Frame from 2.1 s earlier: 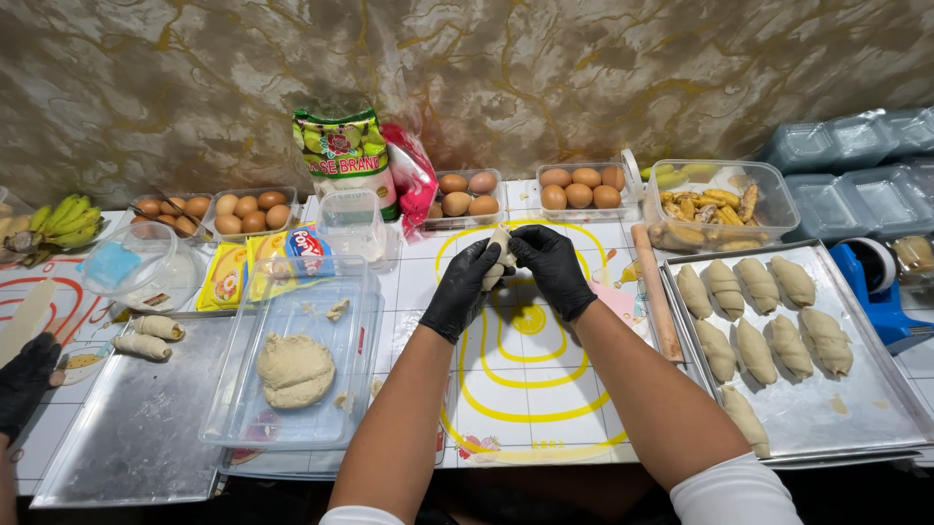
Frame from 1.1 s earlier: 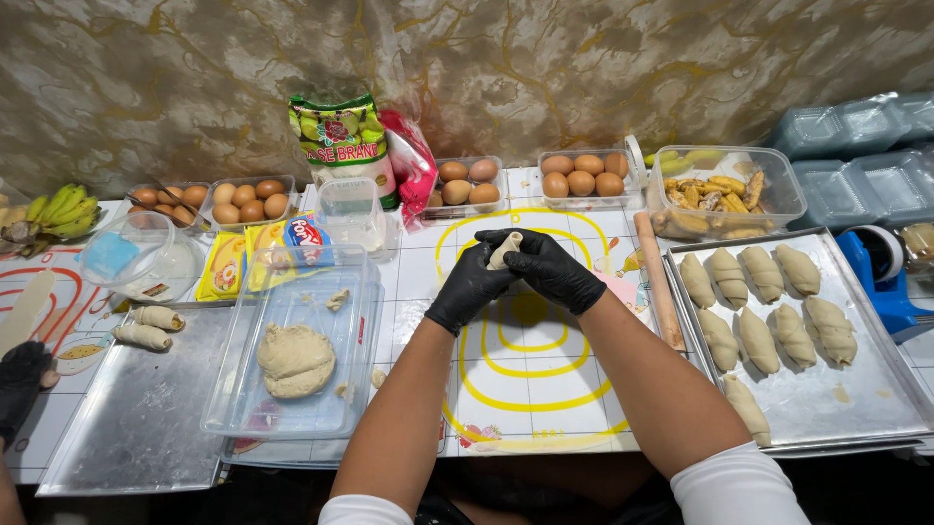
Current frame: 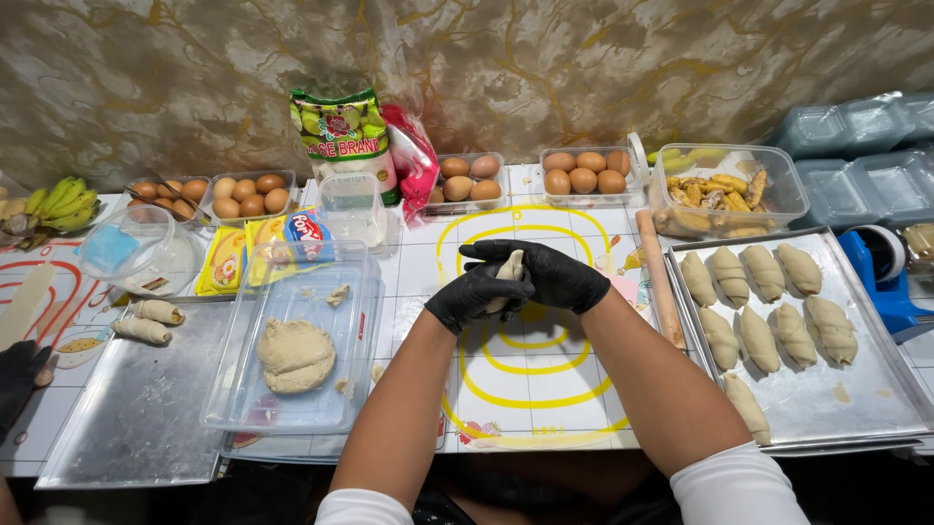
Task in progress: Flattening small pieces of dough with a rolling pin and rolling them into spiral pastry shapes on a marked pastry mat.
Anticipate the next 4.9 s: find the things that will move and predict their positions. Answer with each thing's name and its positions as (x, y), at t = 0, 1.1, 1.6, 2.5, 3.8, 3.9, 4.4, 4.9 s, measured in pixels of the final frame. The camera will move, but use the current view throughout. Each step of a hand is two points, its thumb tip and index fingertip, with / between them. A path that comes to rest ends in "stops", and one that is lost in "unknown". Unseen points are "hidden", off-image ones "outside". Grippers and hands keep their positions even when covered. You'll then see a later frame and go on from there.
spiral rolled pastry: (506, 277) (504, 277) (498, 250) (504, 247) (499, 230) (500, 239) (501, 251) (504, 251)
left hand: (530, 290)/(523, 285) (531, 288)/(522, 281) (519, 253)/(509, 259) (515, 242)/(516, 242) (503, 227)/(490, 205) (498, 221)/(498, 205) (464, 219)/(485, 205) (462, 225)/(478, 211)
right hand: (511, 246)/(486, 265) (503, 248)/(484, 251) (495, 246)/(485, 230) (508, 226)/(493, 213) (503, 240)/(493, 224) (508, 243)/(493, 239) (514, 244)/(496, 256) (515, 236)/(495, 255)

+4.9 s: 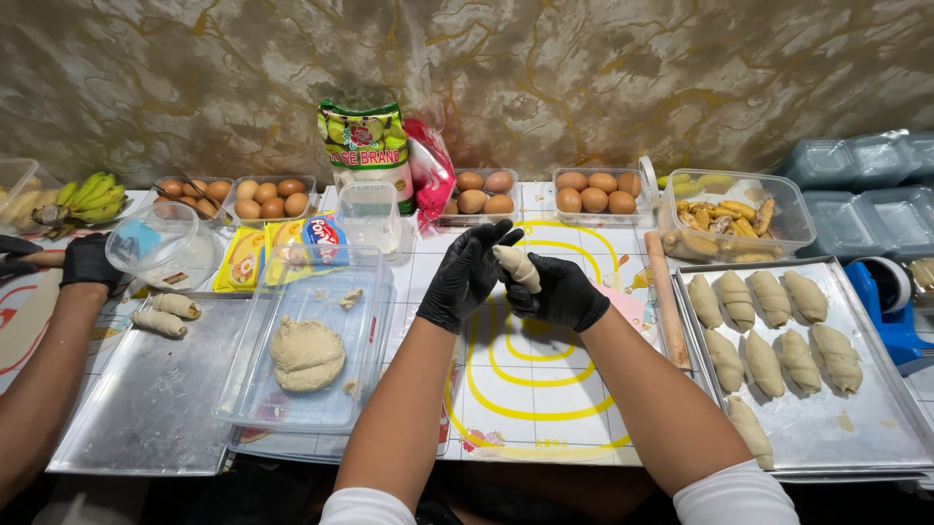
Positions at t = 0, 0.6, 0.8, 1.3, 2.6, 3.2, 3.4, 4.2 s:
spiral rolled pastry: (517, 267) (503, 243) (507, 247) (502, 243) (510, 248) (507, 241) (507, 244) (500, 241)
left hand: (478, 240)/(493, 227) (503, 238)/(498, 225) (514, 238)/(515, 230) (503, 231)/(506, 230) (506, 234)/(504, 225) (509, 236)/(504, 222) (502, 236)/(499, 225) (493, 229)/(495, 215)
right hand: (528, 252)/(507, 270) (505, 262)/(496, 247) (516, 256)/(504, 255) (506, 255)/(498, 255) (519, 244)/(501, 247) (516, 242)/(504, 240) (516, 247)/(504, 248) (517, 241)/(499, 235)

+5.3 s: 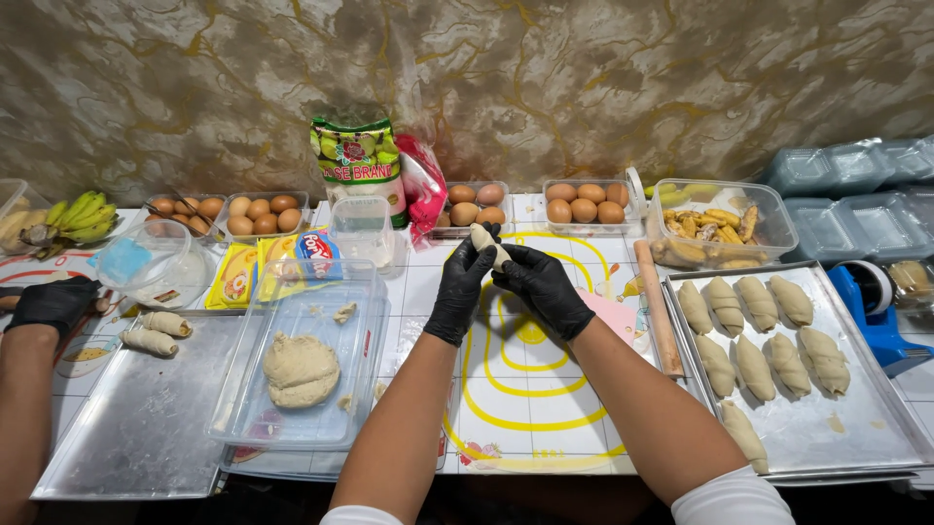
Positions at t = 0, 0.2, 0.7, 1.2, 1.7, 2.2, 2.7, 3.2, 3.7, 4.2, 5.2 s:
spiral rolled pastry: (489, 246) (493, 247) (495, 248) (495, 244) (489, 243) (485, 244) (494, 254) (507, 270) (525, 267) (692, 357) (778, 407)
left hand: (498, 242)/(494, 226) (505, 246)/(499, 230) (505, 248)/(496, 229) (504, 247)/(492, 231) (495, 244)/(491, 228) (489, 241)/(486, 227) (497, 241)/(492, 227) (492, 241)/(499, 235) (450, 235)/(476, 234) (505, 261)/(502, 257) (501, 404)/(493, 361)
right hand: (499, 262)/(498, 244) (498, 261)/(497, 240) (493, 257)/(495, 233) (509, 257)/(510, 237) (508, 257)/(512, 238) (506, 257)/(509, 235) (497, 255)/(482, 241) (506, 272)/(497, 285) (520, 262)/(501, 258) (676, 381)/(684, 338) (739, 383)/(763, 361)

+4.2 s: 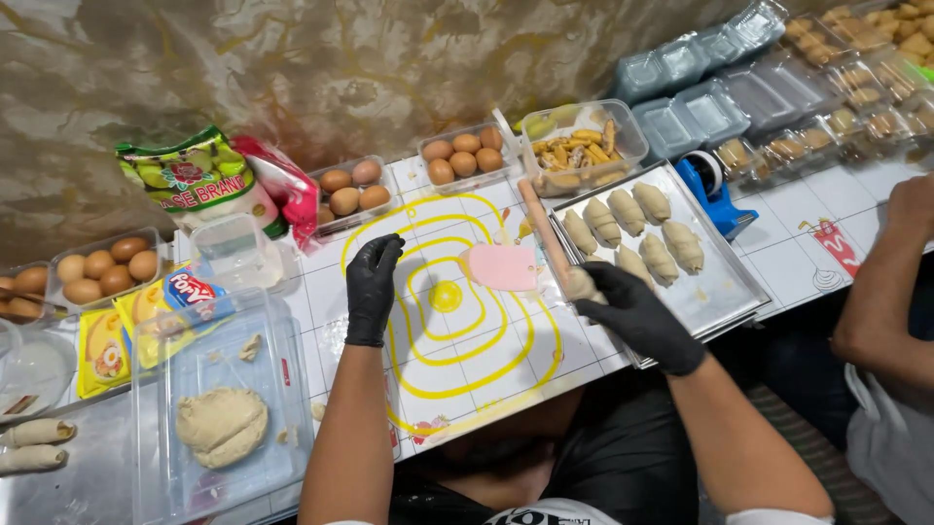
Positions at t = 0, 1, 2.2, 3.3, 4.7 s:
spiral rolled pastry: (581, 287) (653, 307) (662, 322) stops
pink dough scraper: (501, 267) (501, 267) (440, 303) stops
left hand: (400, 240)/(396, 235) (437, 376)/(418, 341) (398, 407)/(380, 381) (226, 384)/(209, 376) (224, 379)/(211, 389)
right hand: (575, 309)/(573, 269) (623, 293)/(637, 269) (448, 315)/(443, 261) (453, 317)/(442, 268) (450, 314)/(441, 268)

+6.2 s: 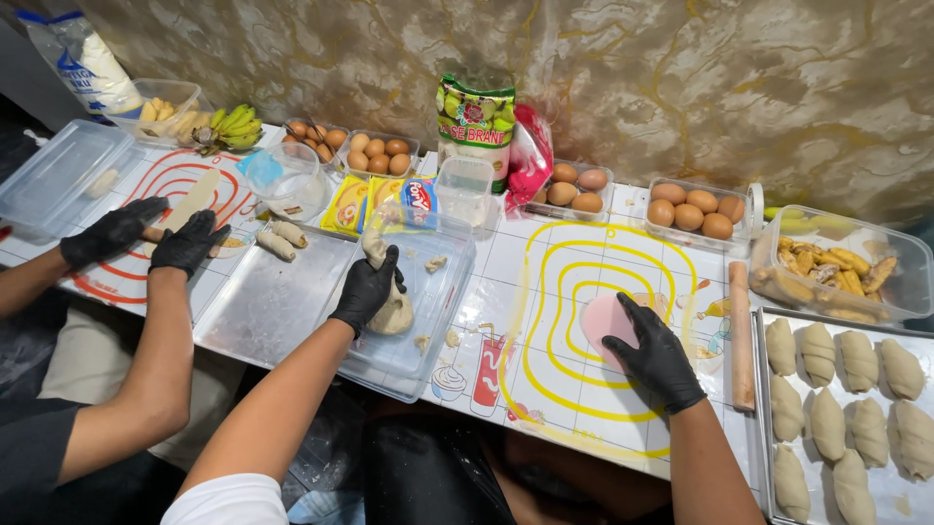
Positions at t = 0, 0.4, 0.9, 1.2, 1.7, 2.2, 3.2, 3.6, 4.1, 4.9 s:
pink dough scraper: (607, 325) (608, 324) (606, 323) (606, 323) (606, 323) (606, 323) (604, 324) (604, 325) (629, 313) (653, 303)
small dough piece: hidden hidden hidden hidden hidden hidden (338, 232) (326, 213) (492, 267) (547, 282)
left hand: (400, 249)/(405, 282) (387, 244)/(389, 270) (366, 228)/(376, 232) (364, 225)/(363, 216) (352, 213)/(351, 253) (352, 206)/(349, 235) (350, 221)/(349, 208) (349, 204)/(338, 189) (486, 221)/(503, 253) (538, 234)/(545, 272)
right hand: (607, 339)/(623, 295) (606, 338)/(621, 294) (605, 340)/(620, 295) (605, 339)/(620, 296) (605, 339)/(620, 297) (607, 338)/(621, 295) (607, 340)/(621, 294) (607, 339)/(621, 294) (625, 327)/(651, 285) (655, 313)/(670, 286)

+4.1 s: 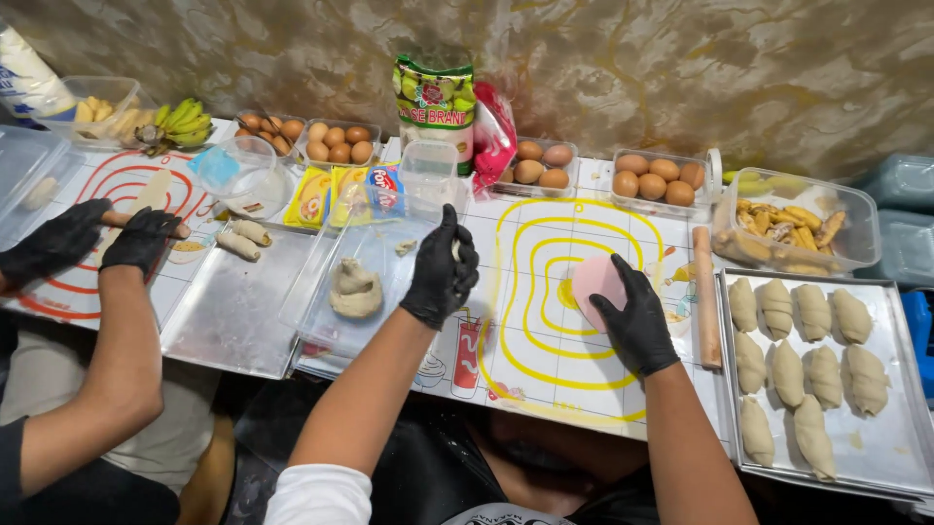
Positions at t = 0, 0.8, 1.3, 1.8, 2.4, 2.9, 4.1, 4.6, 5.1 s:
pink dough scraper: (595, 286) (619, 274) (641, 287) stops
small dough piece: (457, 251) (515, 261) (556, 246) (551, 259) (567, 247) (573, 242) (569, 253) (568, 238) (565, 252)
left hand: (447, 205)/(467, 236) (502, 214)/(512, 252) (552, 246)/(549, 228) (545, 237)/(542, 229) (572, 259)/(561, 227) (577, 249)/(569, 229) (568, 247)/(570, 238) (566, 240)/(563, 229) (560, 237)/(562, 227)
right hand: (593, 300)/(615, 257) (622, 283)/(635, 256) (551, 258)/(563, 232) (546, 259)/(547, 251) (572, 243)/(567, 230) (571, 239)/(574, 228) (588, 230)/(589, 228) (565, 242)/(576, 218) (563, 243)/(576, 227)

